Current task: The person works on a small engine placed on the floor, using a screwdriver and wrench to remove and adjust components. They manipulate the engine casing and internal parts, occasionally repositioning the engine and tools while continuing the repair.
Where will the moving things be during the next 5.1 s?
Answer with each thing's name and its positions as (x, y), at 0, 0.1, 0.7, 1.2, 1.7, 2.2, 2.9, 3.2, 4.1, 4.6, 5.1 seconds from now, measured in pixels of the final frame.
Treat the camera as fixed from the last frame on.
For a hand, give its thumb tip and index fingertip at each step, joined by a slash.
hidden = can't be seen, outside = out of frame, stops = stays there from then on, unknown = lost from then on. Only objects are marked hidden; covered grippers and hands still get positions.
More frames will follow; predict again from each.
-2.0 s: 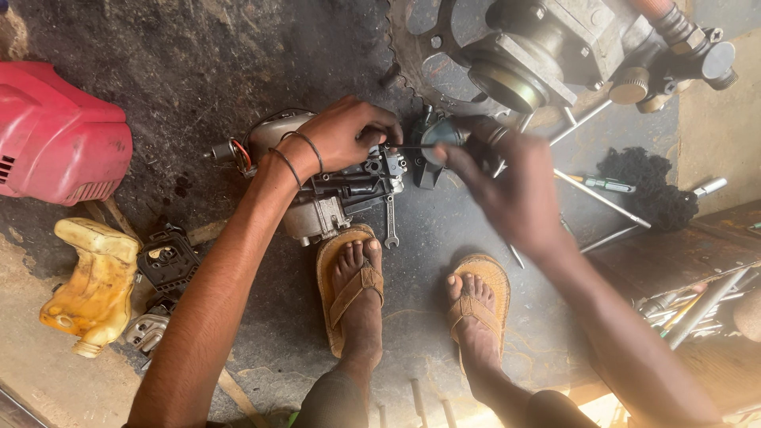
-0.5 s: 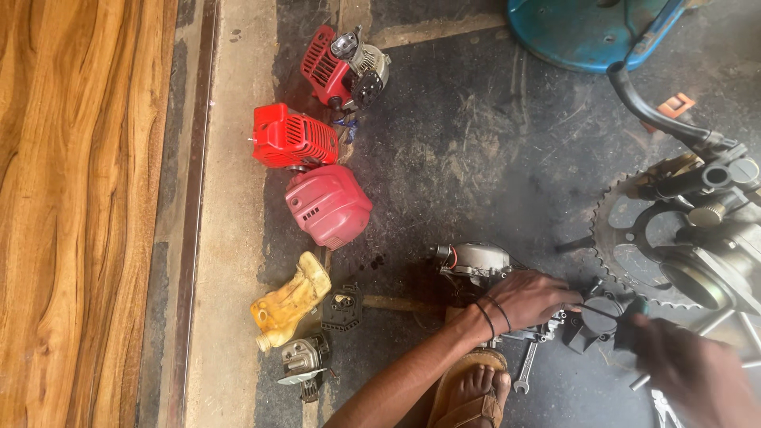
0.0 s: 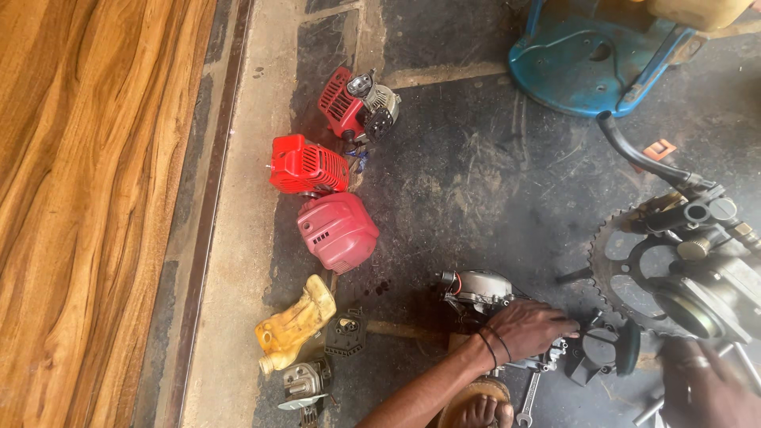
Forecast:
green T-handle screwdriver: (623, 346) (621, 348) (629, 354) (648, 373) (658, 370) (658, 368) (662, 370) (660, 366) (666, 369) (660, 360) (666, 364)
left hand: (558, 328)/(578, 330) (555, 326)/(571, 327) (556, 337)/(578, 331) (571, 342)/(595, 339) (573, 342)/(597, 338) (573, 342)/(597, 339) (580, 340)/(603, 338) stops
right hand: (663, 353)/(661, 333) (634, 382)/(623, 340) (636, 374)/(648, 384) (665, 384)/(673, 416) (684, 388)/(689, 409) (682, 372)/(681, 362) (671, 400)/(675, 376) (690, 376)/(682, 357) (679, 368)/(680, 407) (673, 389)/(664, 356) (717, 379)/(694, 348)

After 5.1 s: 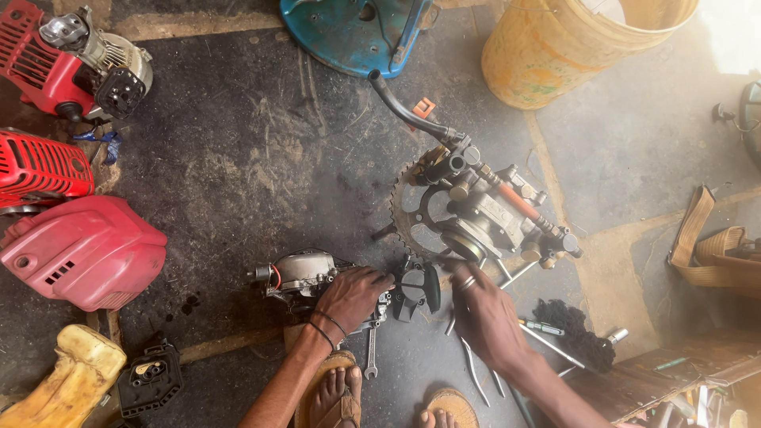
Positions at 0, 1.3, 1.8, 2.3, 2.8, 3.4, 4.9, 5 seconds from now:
green T-handle screwdriver: (429, 288) (423, 288) (427, 287) (426, 287) (426, 289) (426, 288) (419, 288) (418, 300)
left hand: (371, 288)/(388, 277) (374, 286)/(388, 278) (375, 286)/(389, 277) (377, 289)/(389, 281) (380, 289)/(389, 279) (361, 319)/(339, 270) (350, 302)/(339, 267) (349, 307)/(343, 267)
right hand: (458, 286)/(442, 268) (426, 296)/(427, 283) (469, 296)/(427, 281) (430, 283)/(444, 301) (474, 294)/(429, 288) (422, 269)/(416, 243) (414, 304)/(405, 268) (416, 321)/(401, 280)

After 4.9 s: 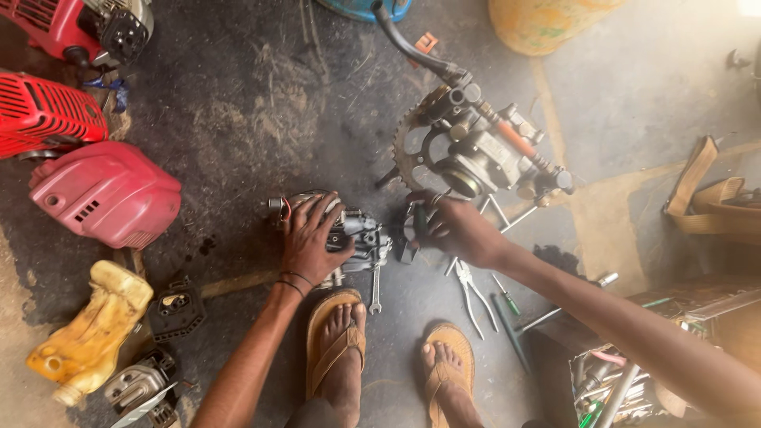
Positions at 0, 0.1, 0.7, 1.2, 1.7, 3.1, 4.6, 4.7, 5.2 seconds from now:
green T-handle screwdriver: (419, 222) (418, 233) (410, 232) (413, 229) (410, 227) (399, 220) (389, 218) (396, 222) (399, 221)
right hand: (414, 236)/(405, 204) (416, 252)/(401, 215) (420, 240)/(411, 221) (420, 246)/(407, 214) (442, 239)/(416, 232) (404, 218)/(396, 218) (379, 232)/(376, 207) (396, 254)/(385, 229) (389, 209)/(402, 223)

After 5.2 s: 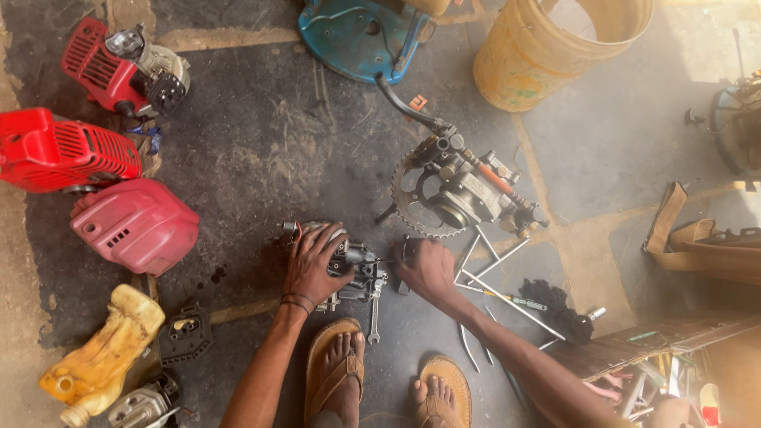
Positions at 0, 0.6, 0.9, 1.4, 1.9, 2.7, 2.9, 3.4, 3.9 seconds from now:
green T-handle screwdriver: (403, 259) (394, 267) (402, 274) (411, 282) (394, 277) (403, 273) (400, 277) (399, 273) (401, 268)
right hand: (394, 247)/(406, 261) (397, 280)/(381, 269) (400, 254)/(398, 255) (397, 267)/(408, 268) (380, 290)/(376, 288) (406, 299)/(391, 273) (411, 269)/(404, 272) (386, 283)/(391, 264) (399, 251)/(399, 239)

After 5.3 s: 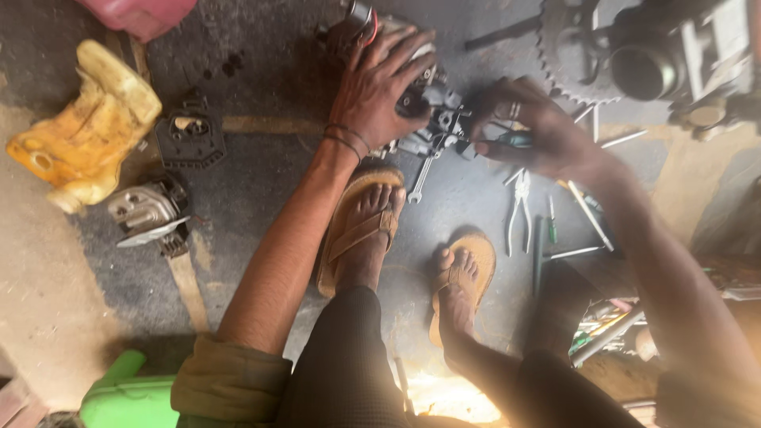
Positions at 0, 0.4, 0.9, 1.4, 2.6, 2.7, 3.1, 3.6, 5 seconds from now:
green T-handle screwdriver: (507, 133) (499, 124) (495, 117) (504, 132) (496, 139) (501, 131) (506, 112) (517, 110) (528, 99)
left hand: (425, 111)/(431, 57) (427, 107)/(432, 58) (425, 107)/(434, 55) (427, 105)/(435, 58) (426, 109)/(434, 64) (426, 110)/(436, 64) (440, 107)/(442, 56) (445, 100)/(455, 57) (439, 81)/(443, 41)
right hand: (478, 145)/(472, 122) (501, 134)/(489, 133) (488, 111)/(502, 90) (530, 129)/(535, 130) (487, 159)/(479, 141) (483, 146)/(464, 123) (509, 136)/(479, 121) (491, 127)/(486, 137) (513, 65)/(512, 115)

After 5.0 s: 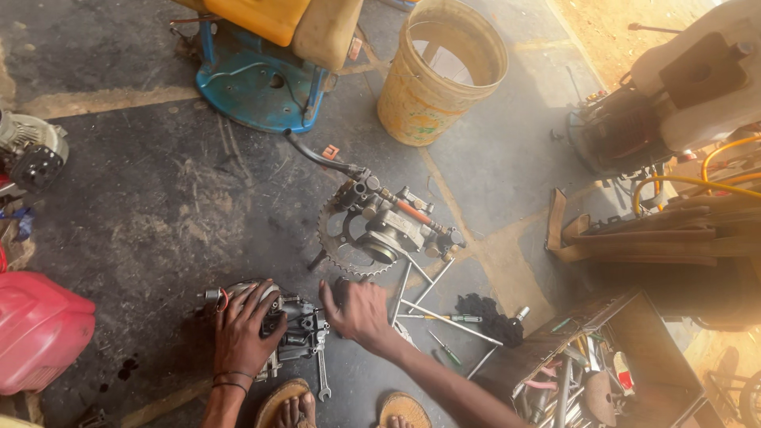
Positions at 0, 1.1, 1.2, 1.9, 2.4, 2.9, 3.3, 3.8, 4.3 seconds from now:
green T-handle screwdriver: (340, 302) (354, 298) (345, 297) (335, 304) (344, 297) (314, 307) (316, 309) (328, 298) (319, 313)
right hand: (317, 290)/(338, 315) (336, 278)/(346, 275) (331, 279)/(334, 273) (362, 307)/(354, 307) (340, 304)/(349, 296) (309, 330)/(311, 327) (303, 327)/(298, 326) (315, 283)/(313, 282) (334, 317)/(331, 313)

